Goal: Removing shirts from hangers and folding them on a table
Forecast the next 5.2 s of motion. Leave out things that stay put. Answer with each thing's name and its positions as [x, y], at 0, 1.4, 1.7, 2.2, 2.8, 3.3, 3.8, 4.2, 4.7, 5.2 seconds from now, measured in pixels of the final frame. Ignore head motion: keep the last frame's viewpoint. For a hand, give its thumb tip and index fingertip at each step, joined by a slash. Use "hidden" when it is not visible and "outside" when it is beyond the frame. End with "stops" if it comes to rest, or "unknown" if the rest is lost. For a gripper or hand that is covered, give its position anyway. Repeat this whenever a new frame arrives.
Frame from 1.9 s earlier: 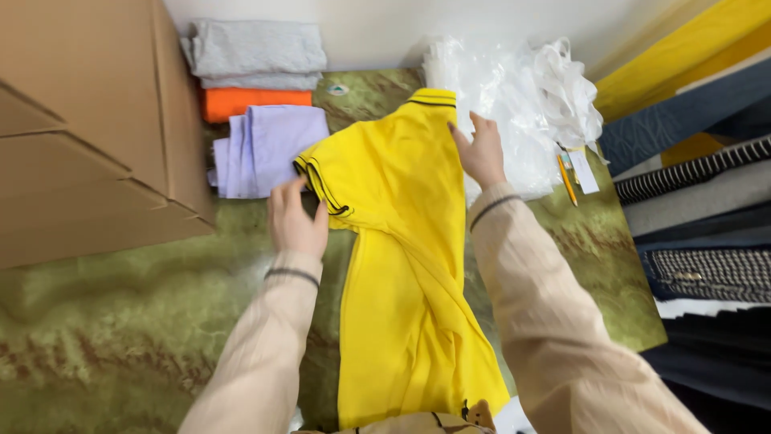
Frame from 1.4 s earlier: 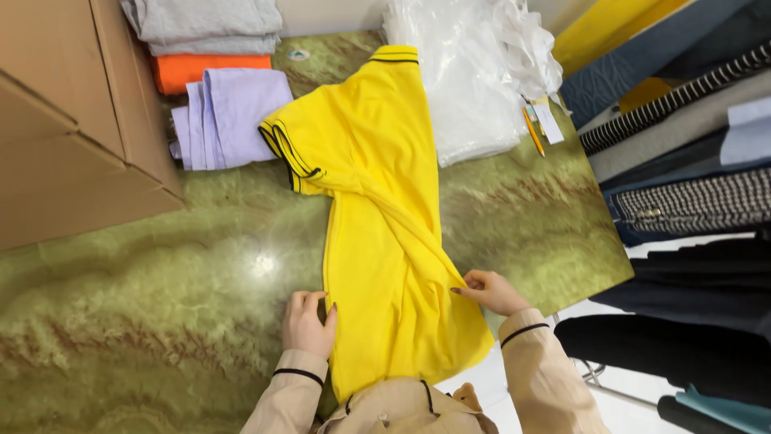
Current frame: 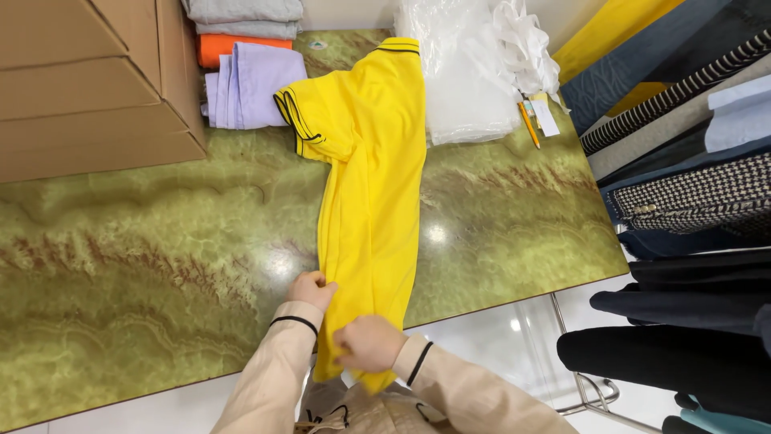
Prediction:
yellow polo shirt: [373, 207] [353, 193] [364, 182] [369, 172] [388, 140] [388, 154] [379, 166] [374, 150] [366, 183] [368, 203]
left hand: [332, 287]/[327, 288] [288, 187]/[277, 189] [306, 132]/[280, 139] [306, 139]/[282, 148] [399, 128]/[389, 119] [389, 120]/[386, 124] [356, 102]/[335, 96] [348, 99]/[344, 83] [343, 175]/[348, 162] [364, 163]/[367, 121]
right hand: [338, 359]/[351, 352] [373, 176]/[372, 179] [403, 132]/[407, 126] [402, 73]/[423, 61] [395, 74]/[403, 73] [380, 61]/[402, 54] [387, 67]/[392, 61] [400, 73]/[397, 62] [417, 159]/[400, 151] [389, 154]/[385, 116]

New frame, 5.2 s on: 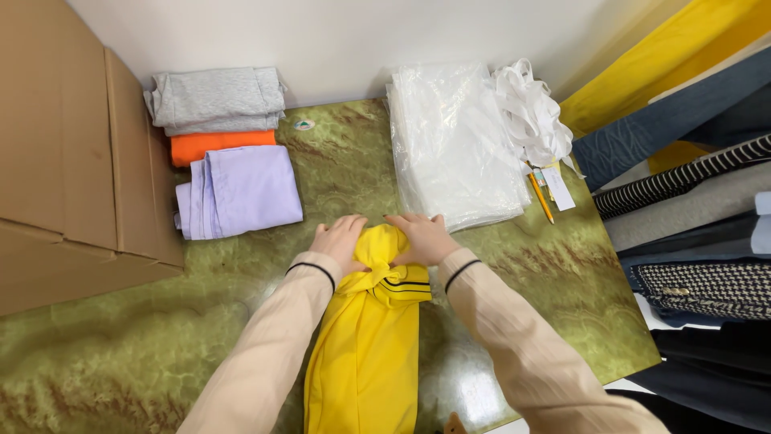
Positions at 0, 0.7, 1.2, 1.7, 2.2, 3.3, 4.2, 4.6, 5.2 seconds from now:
yellow polo shirt: [371, 323] [367, 329] [354, 361] [354, 373] [356, 360] [353, 326] [346, 319] [350, 319] [343, 307]
left hand: [365, 270]/[366, 222] [356, 257]/[360, 249] [337, 323]/[343, 310] [338, 340]/[343, 310] [336, 315]/[346, 278] [328, 315]/[326, 252] [323, 331]/[321, 288] [331, 319]/[313, 250] [320, 285]/[323, 271]
right hand: [392, 265]/[386, 219] [391, 263]/[391, 236] [374, 337]/[374, 314] [372, 344]/[367, 286] [373, 324]/[373, 283] [360, 310]/[350, 250] [366, 318]/[354, 281] [353, 319]/[351, 274] [354, 307]/[344, 266]

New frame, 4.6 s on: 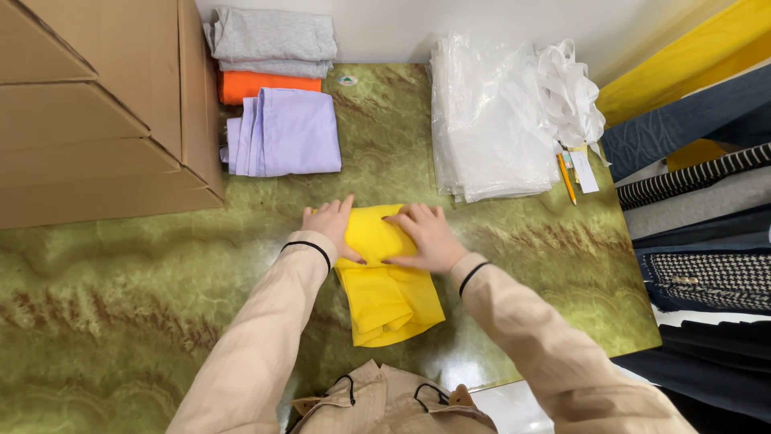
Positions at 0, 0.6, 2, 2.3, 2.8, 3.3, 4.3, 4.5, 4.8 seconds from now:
yellow polo shirt: [381, 263] [375, 252] [386, 272] [374, 250] [370, 242] [311, 78] [272, 21] [272, 25] [272, 18]
left hand: [361, 263]/[349, 197] [355, 229]/[359, 215] [372, 295]/[344, 278] [359, 277]/[331, 253] [357, 255]/[333, 241] [290, 102]/[253, 75] [251, 23]/outside [253, 27]/outside [253, 19]/outside
right hand: [386, 261]/[388, 219] [384, 254]/[380, 213] [395, 276]/[418, 248] [386, 260]/[413, 231] [384, 244]/[407, 221] [315, 75]/[353, 48] [281, 15]/outside [282, 22]/outside [279, 11]/outside

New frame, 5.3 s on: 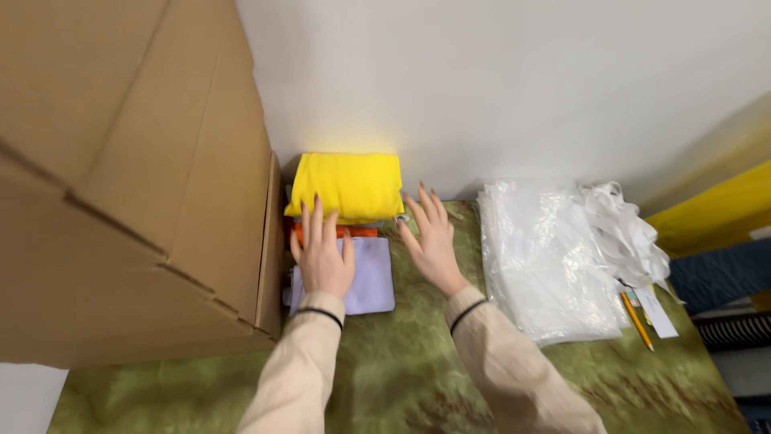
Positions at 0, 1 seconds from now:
left hand: [346, 235]/[338, 214] outside/[455, 420]
right hand: [397, 226]/[403, 199] outside

